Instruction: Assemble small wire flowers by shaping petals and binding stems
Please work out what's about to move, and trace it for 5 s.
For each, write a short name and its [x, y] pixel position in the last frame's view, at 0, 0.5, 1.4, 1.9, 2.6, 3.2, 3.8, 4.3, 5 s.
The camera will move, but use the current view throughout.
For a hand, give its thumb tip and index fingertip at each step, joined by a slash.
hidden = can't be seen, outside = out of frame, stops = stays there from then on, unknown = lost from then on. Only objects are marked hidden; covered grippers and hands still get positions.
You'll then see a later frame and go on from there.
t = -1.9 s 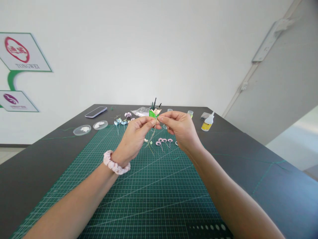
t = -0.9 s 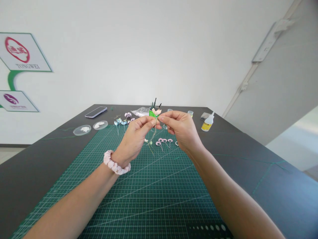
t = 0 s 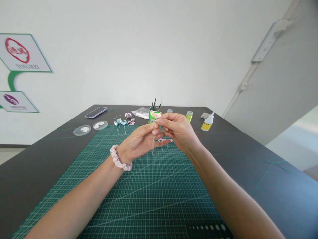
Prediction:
left hand: [160, 123]/[158, 132] [160, 122]/[162, 129] [157, 120]/[158, 125] [158, 121]/[159, 126] [158, 121]/[161, 127] [159, 122]/[162, 127] stops

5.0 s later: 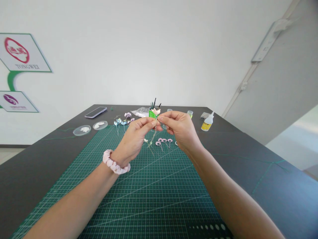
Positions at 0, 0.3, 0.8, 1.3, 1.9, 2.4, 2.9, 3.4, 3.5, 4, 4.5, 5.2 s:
left hand: [158, 121]/[162, 129] [158, 121]/[161, 129] [159, 121]/[162, 130] [158, 120]/[161, 130] [159, 123]/[157, 131] [159, 122]/[161, 128] [157, 120]/[157, 126] stops

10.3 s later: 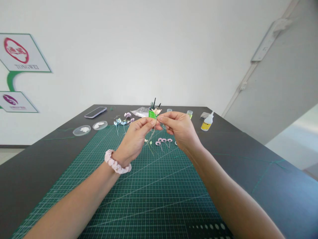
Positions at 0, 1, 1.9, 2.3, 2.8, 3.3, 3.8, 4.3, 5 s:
left hand: [158, 120]/[160, 128] [159, 120]/[162, 129] [157, 120]/[159, 127] [157, 120]/[160, 128] [158, 119]/[159, 129] [158, 121]/[158, 130] [159, 120]/[160, 123] [160, 122]/[157, 122] [156, 120]/[155, 123]

